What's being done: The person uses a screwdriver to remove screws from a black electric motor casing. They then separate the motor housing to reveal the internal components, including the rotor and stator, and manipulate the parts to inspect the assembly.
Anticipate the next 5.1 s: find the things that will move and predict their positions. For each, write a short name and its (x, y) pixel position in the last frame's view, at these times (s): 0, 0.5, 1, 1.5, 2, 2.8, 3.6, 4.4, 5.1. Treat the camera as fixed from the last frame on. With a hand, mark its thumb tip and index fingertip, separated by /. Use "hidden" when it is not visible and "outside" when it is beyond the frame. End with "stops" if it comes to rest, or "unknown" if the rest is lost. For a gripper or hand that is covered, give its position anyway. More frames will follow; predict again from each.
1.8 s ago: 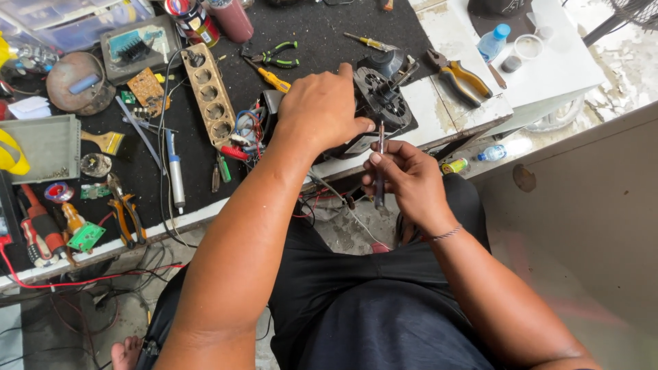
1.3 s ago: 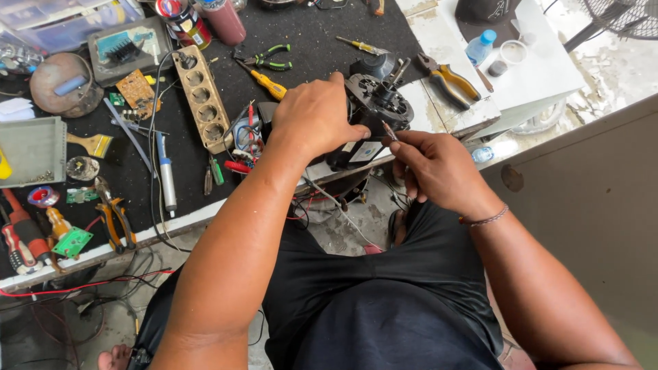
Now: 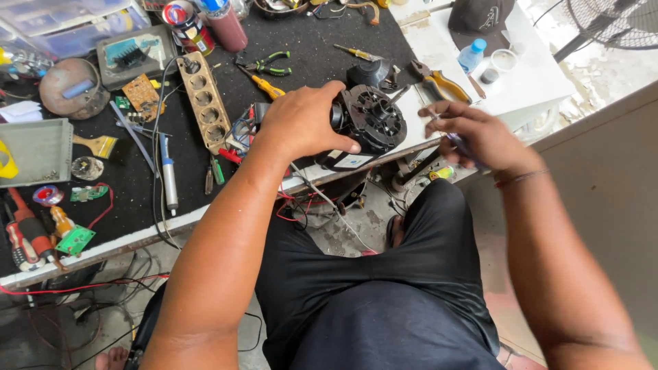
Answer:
black plastic motor casing: (342, 154) (333, 152) (331, 148) (316, 146) (323, 165) (313, 201) (342, 169) (341, 158) (345, 161)
fan motor assembly with bracket: (374, 115) (364, 129) (364, 131) (351, 135) (324, 152) (300, 156) (343, 126) (329, 114) (329, 119)
dark purple screwdriver: (455, 141) hidden hidden hidden (387, 183) (392, 147) (396, 127) (393, 103) (407, 105)
left hand: (355, 151)/(341, 92) (325, 150)/(354, 89) (317, 130)/(339, 80) (330, 159)/(302, 104) (349, 214)/(270, 118) (257, 179)/(308, 146) (352, 154)/(331, 123) (345, 153)/(307, 93) (344, 155)/(305, 99)
right hand: (440, 127)/(423, 114) (382, 167)/(376, 123) (371, 171)/(373, 118) (353, 176)/(366, 124) (341, 206)/(364, 154) (355, 176)/(359, 138) (365, 142)/(370, 119) (360, 139)/(365, 97) (405, 116)/(404, 102)

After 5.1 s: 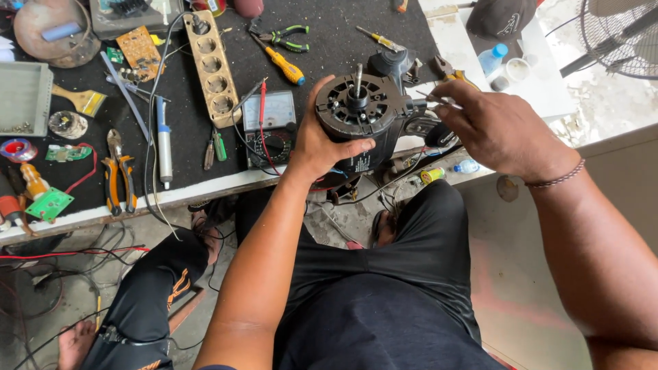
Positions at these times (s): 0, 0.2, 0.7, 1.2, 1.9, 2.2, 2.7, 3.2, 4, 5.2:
black plastic motor casing: (368, 152) (368, 153) (371, 155) (371, 152) (368, 149) (368, 145) (361, 143) (366, 144) (369, 153) (362, 114)
fan motor assembly with bracket: (358, 105) (359, 105) (364, 106) (363, 104) (362, 100) (362, 96) (358, 92) (360, 92) (370, 102) (445, 78)
dark purple screwdriver: (444, 102) (439, 111) hidden hidden (465, 89) (437, 143) (401, 129) (423, 126) (420, 95) (521, 121)
left hand: (369, 145)/(334, 79) (369, 146)/(334, 79) (373, 147)/(338, 79) (374, 145)/(339, 78) (372, 140)/(341, 75) (382, 135)/(341, 71) (382, 130)/(338, 70) (384, 133)/(337, 72) (383, 151)/(348, 74) (375, 161)/(360, 56)
right hand: (441, 113)/(439, 97) (440, 121)/(425, 101) (454, 97)/(424, 117) (442, 89)/(422, 118) (468, 83)/(450, 73) (434, 144)/(421, 125) (403, 137)/(409, 116) (417, 125)/(409, 109) (405, 134)/(413, 110) (459, 146)/(463, 125)

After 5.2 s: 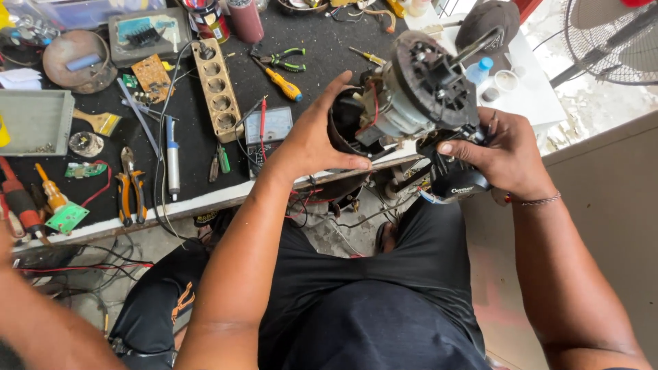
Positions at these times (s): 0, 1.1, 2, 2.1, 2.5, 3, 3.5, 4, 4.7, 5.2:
black plastic motor casing: (352, 123) (314, 22) (307, 55) stops
fan motor assembly with bracket: (424, 88) (473, 99) (384, 124) (374, 131) (352, 150) (330, 132) (337, 128) (334, 130) (325, 126) (335, 137)
dark purple screwdriver: (495, 123) (519, 153) (428, 144) (419, 143) (416, 145) (413, 148) (409, 151) (417, 169) (425, 187) (437, 168)
left hand: (366, 166)/(347, 73) (333, 55)/outside (357, 100)/(364, 93) (358, 118)/(359, 96) (337, 138)/(332, 124) (309, 133)/(315, 133) (331, 128)/(309, 121) (335, 132)/(299, 120) (307, 130)/(296, 117) (320, 144)/(304, 121)
right hand: (441, 149)/(444, 130) (468, 157)/(479, 158) (414, 166)/(415, 170) (401, 168)/(403, 172) (391, 166)/(408, 164) (459, 69)/(464, 63) (378, 154)/(379, 135) (364, 150)/(367, 139) (402, 192)/(405, 190) (395, 170)/(396, 157)

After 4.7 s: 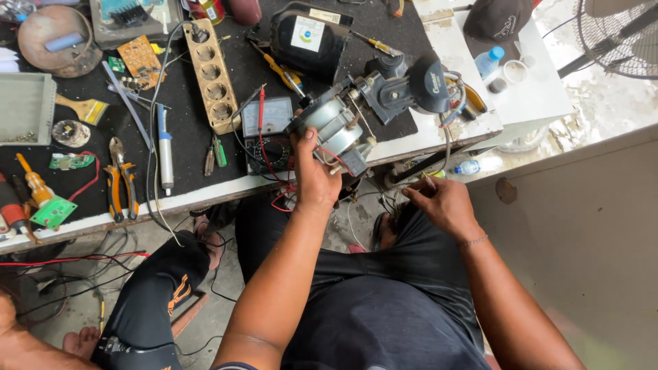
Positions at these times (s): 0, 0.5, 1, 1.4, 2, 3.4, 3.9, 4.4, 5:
fan motor assembly with bracket: (330, 121) (340, 134) (344, 138) (337, 129) (339, 127) (325, 107) (335, 107) (359, 118) (372, 123)
dark purple screwdriver: (431, 185) (449, 171) (418, 146) (433, 147) (453, 150) (413, 152) (424, 158) (435, 164) (439, 156)
left hand: (311, 126)/(298, 111) (325, 142)/(307, 115) (341, 150)/(311, 121) (320, 141)/(299, 114) (314, 132)/(330, 118) (349, 122)/(309, 103) (350, 135)/(326, 106) (365, 149)/(336, 99) (370, 154)/(348, 99)
right hand: (407, 190)/(410, 187) (404, 171)/(405, 156) (371, 146)/(376, 133) (405, 190)/(403, 182) (409, 145)/(415, 124) (415, 108)/(412, 123) (438, 152)/(448, 150) (408, 169)/(416, 151) (405, 171)/(423, 136)

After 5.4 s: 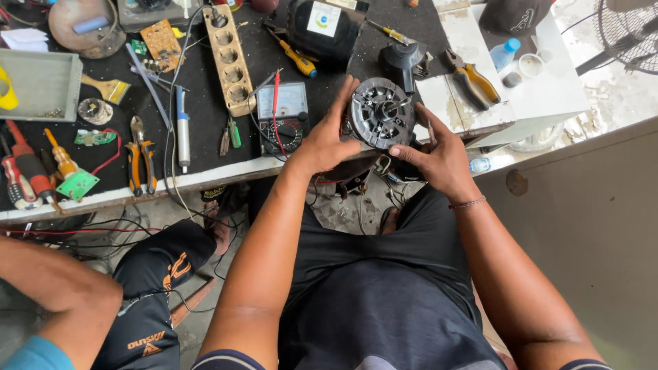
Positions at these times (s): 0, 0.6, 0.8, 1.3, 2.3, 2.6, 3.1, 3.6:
dark purple screwdriver: (431, 134) (442, 91) (404, 68) (363, 70) stops
yellow tester screwdriver with clear handle: (394, 35) (394, 35) (394, 35) (394, 35) outside (452, 67) (451, 86) (437, 86)
left hand: (363, 146)/(351, 79) (358, 111)/(361, 85) (357, 115)/(361, 88) (356, 113)/(363, 86) (355, 110)/(362, 84) (355, 109)/(363, 82) (355, 117)/(374, 85) (355, 116)/(372, 84)
right hand: (393, 150)/(421, 107) (442, 109)/(434, 96) (402, 93)/(402, 73) (379, 56)/(375, 47) (450, 0)/outside (456, 75)/(471, 60) (459, 85)/(477, 74) (446, 84)/(462, 75)

